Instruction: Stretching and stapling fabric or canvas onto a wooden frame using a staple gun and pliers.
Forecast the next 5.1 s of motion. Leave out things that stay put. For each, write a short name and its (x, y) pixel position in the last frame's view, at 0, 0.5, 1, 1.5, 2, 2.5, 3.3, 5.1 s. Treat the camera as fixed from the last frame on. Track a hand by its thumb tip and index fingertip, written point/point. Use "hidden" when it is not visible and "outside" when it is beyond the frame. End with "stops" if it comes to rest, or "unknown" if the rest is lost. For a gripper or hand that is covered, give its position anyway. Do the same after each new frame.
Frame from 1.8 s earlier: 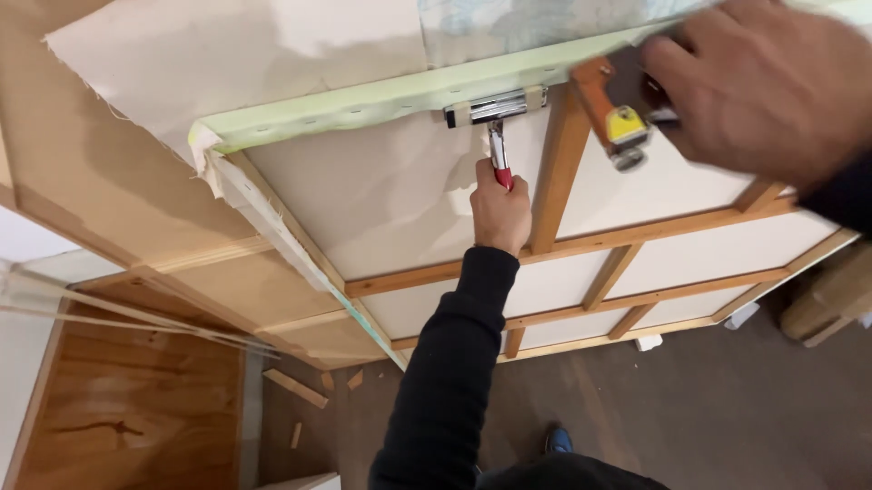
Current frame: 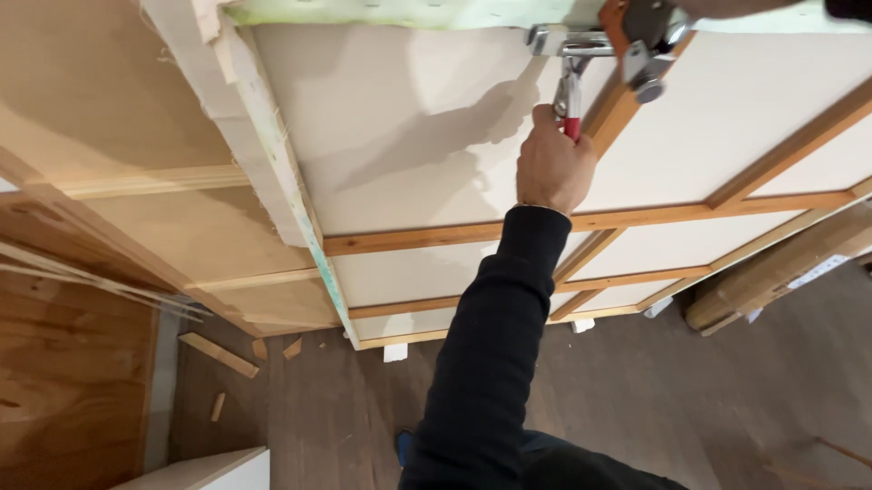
red-handled canvas pliers: (571, 75) (530, 73) (644, 97) (746, 60) (785, 34) (709, 43) (710, 45) (741, 30)
orange staple gun: hidden (668, 394) (742, 400) (769, 363) (747, 370) (737, 366) outside hidden
left hand: (576, 135)/(554, 123) (549, 129)/(529, 111) (672, 160)/(659, 151) (762, 112)/(749, 122) (796, 91)/(775, 98) (722, 107)/(706, 95) (716, 99)/(694, 81) (742, 84)/(706, 66)

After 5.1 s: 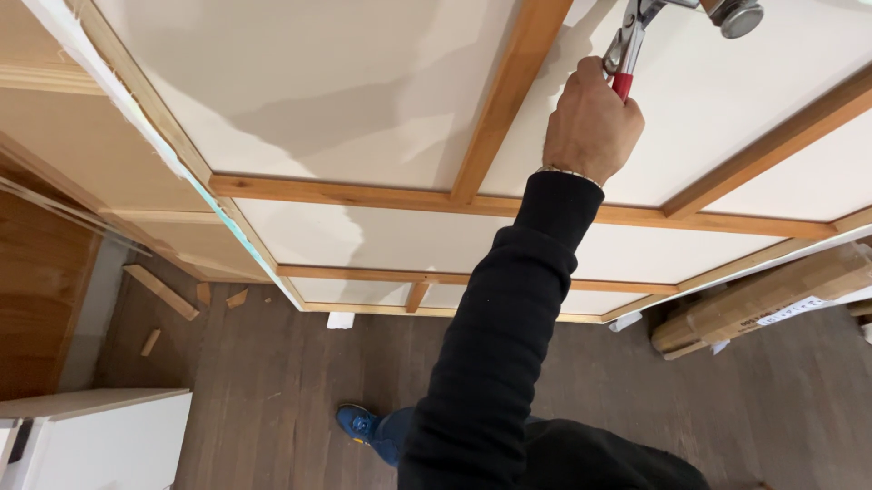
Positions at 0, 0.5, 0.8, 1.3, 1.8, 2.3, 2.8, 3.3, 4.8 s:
red-handled canvas pliers: (629, 38) (636, 33) (632, 34) (598, 49) (731, 71) (782, 56) (808, 84) (804, 77) (749, 163)
orange staple gun: hidden hidden hidden (655, 410) (648, 421) (653, 421) (646, 427) (644, 427) outside
left hand: (623, 100)/(596, 74) (630, 99)/(601, 71) (626, 101)/(599, 75) (605, 117)/(590, 74) (738, 137)/(724, 131) (782, 119)/(761, 124) (823, 125)/(770, 135) (791, 143)/(779, 147) (749, 205)/(732, 173)

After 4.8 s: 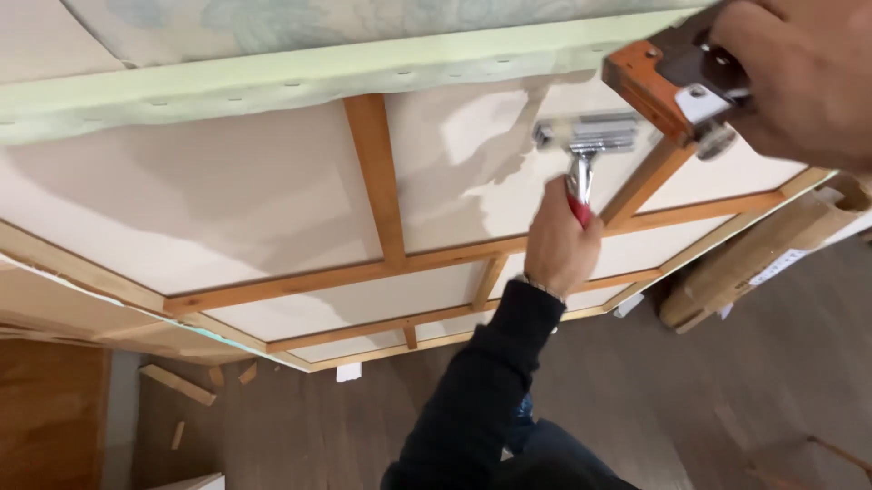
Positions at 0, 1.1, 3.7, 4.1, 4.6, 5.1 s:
red-handled canvas pliers: (582, 166) (544, 337) hidden hidden hidden hidden
orange staple gun: (681, 82) (628, 371) outside outside (397, 462) (308, 440)
left hand: (591, 204)/(572, 177) (547, 353)/(525, 316) unknown
right hand: (724, 91)/(715, 50) (646, 391)/(642, 362) outside outside (412, 474)/(415, 457) (321, 452)/(331, 445)

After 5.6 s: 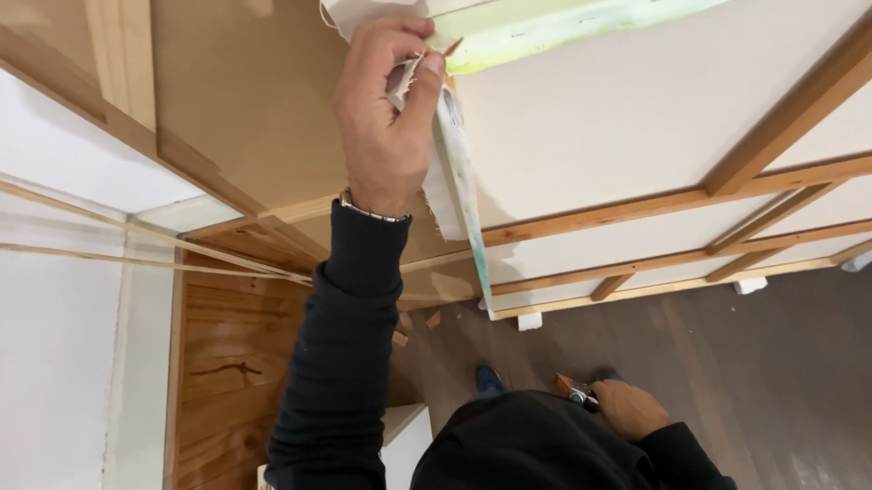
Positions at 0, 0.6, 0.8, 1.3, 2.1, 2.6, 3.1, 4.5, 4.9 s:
orange staple gun: (576, 393) (610, 382) (612, 379) (610, 372) (604, 369) (600, 370) (596, 370) (480, 107) (485, 106)
left hand: (438, 62)/(428, 59) (450, 78)/(423, 59) (442, 75)/(432, 45) (408, 89)/(395, 94) (448, 112)/(454, 101) (460, 92)/(446, 115) (458, 69)/(448, 70) (438, 59)/(411, 43) (440, 61)/(413, 40)
right hand: (599, 408)/(599, 400) (631, 393)/(635, 385) (633, 388)/(637, 381) (631, 380)/(632, 374) (625, 374)/(627, 371) (621, 376)/(625, 373) (615, 375)/(616, 373) (465, 144)/(474, 132) (462, 128)/(467, 116)

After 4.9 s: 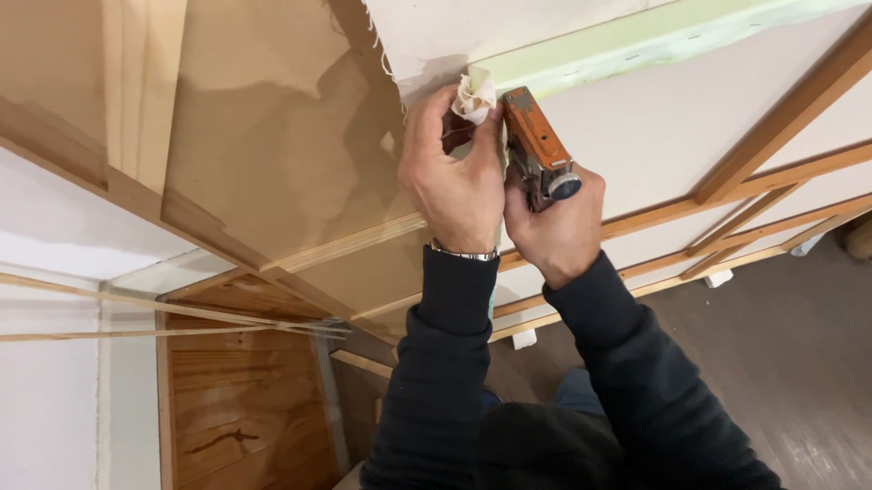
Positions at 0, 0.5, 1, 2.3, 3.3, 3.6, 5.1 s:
orange staple gun: (538, 147) (582, 336) (614, 392) (555, 419) (548, 437) (549, 440) (547, 172)
left hand: (493, 106)/(462, 85) (518, 124)/(496, 56) (555, 136)/(583, 67) (477, 160)/(462, 132) (486, 143)/(482, 135) (489, 153)/(474, 146) (526, 81)/(510, 70)
right hand: (513, 173)/(517, 159) (584, 358)/(590, 339) (622, 413)/(632, 404) (553, 441)/(566, 432) (550, 459)/(562, 450) (547, 463)/(559, 455) (578, 185)/(599, 173)

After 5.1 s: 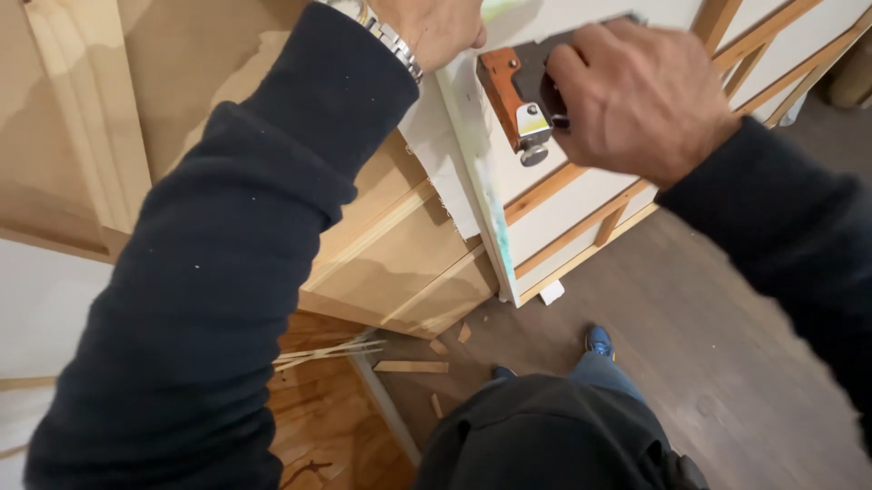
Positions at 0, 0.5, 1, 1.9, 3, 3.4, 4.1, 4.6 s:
orange staple gun: (525, 93) (498, 78) (493, 86) (635, 367) (586, 361) (580, 361) (500, 260) (493, 251)
left hand: (480, 17)/(460, 11) outside (472, 18)/outside (525, 142)/(519, 138) (502, 169)/(491, 173) (510, 173)/(500, 179) (519, 145)/(517, 138) (517, 158)/(517, 146)
right hand: (558, 95)/(576, 76) (533, 55)/(561, 32) (535, 51)/(563, 40) (651, 376)/(655, 369) (598, 374)/(607, 365) (591, 376)/(602, 367) (494, 265)/(486, 265) (478, 235)/(461, 241)

